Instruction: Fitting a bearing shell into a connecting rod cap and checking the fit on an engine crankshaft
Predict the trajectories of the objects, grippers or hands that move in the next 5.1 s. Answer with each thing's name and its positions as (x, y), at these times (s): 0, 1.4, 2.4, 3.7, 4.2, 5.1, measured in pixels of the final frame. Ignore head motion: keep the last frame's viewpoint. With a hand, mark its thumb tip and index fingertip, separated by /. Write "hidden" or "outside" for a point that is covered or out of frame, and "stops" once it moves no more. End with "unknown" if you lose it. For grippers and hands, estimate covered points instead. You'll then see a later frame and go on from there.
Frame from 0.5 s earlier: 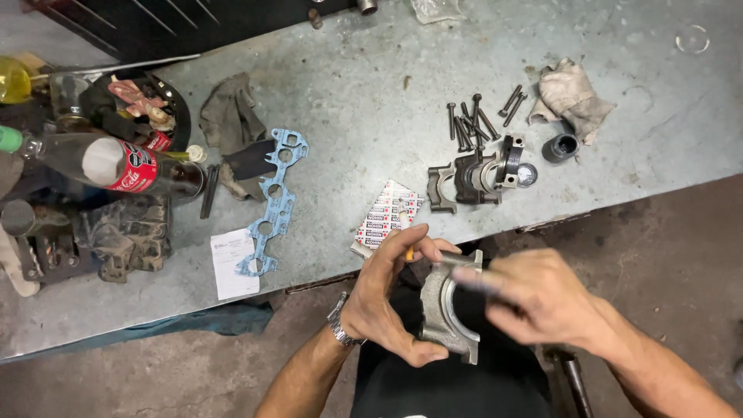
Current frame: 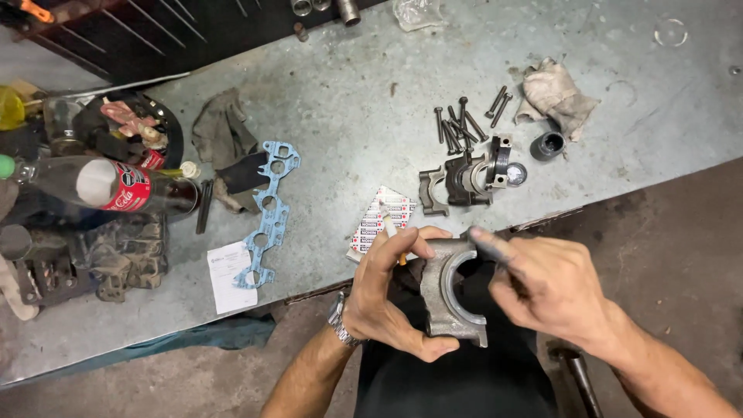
grey metal bearing cap with shell: (445, 293) (427, 232) (427, 242) (426, 243) (411, 243) (411, 253)
left hand: (456, 346)/(413, 234) (379, 212)/(422, 224) (384, 229)/(428, 229) (381, 239)/(426, 226) (368, 244)/(399, 227) (368, 253)/(396, 227)
right hand: (501, 278)/(474, 250) (535, 153)/(557, 140) (430, 323)/(421, 241) (440, 319)/(436, 251) (558, 191)/(568, 178) (537, 154)/(563, 148)

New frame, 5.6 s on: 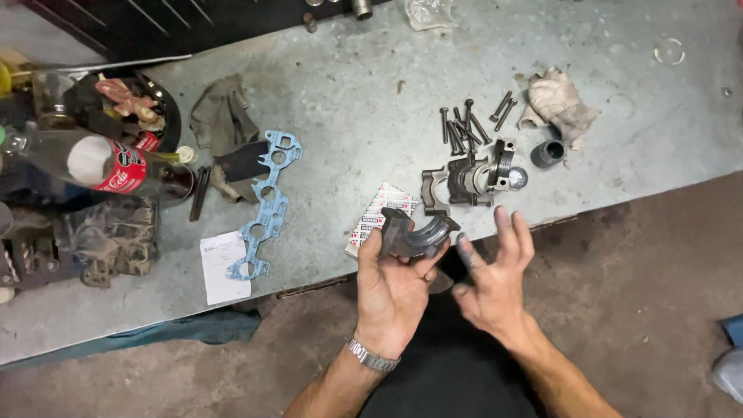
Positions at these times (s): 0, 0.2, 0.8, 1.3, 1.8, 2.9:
grey metal bearing cap with shell: (416, 237) (417, 238) (418, 239) (418, 236) (415, 233) (470, 181)
left hand: (375, 232)/(407, 226) (380, 230)/(415, 225) (380, 236)/(414, 224) (381, 236)/(410, 227) (384, 237)/(397, 220) (489, 227)/(460, 158)
right hand: (458, 276)/(465, 231) (440, 290)/(454, 229) (482, 290)/(472, 251) (447, 292)/(453, 233) (442, 283)/(452, 234) (561, 127)/(576, 110)

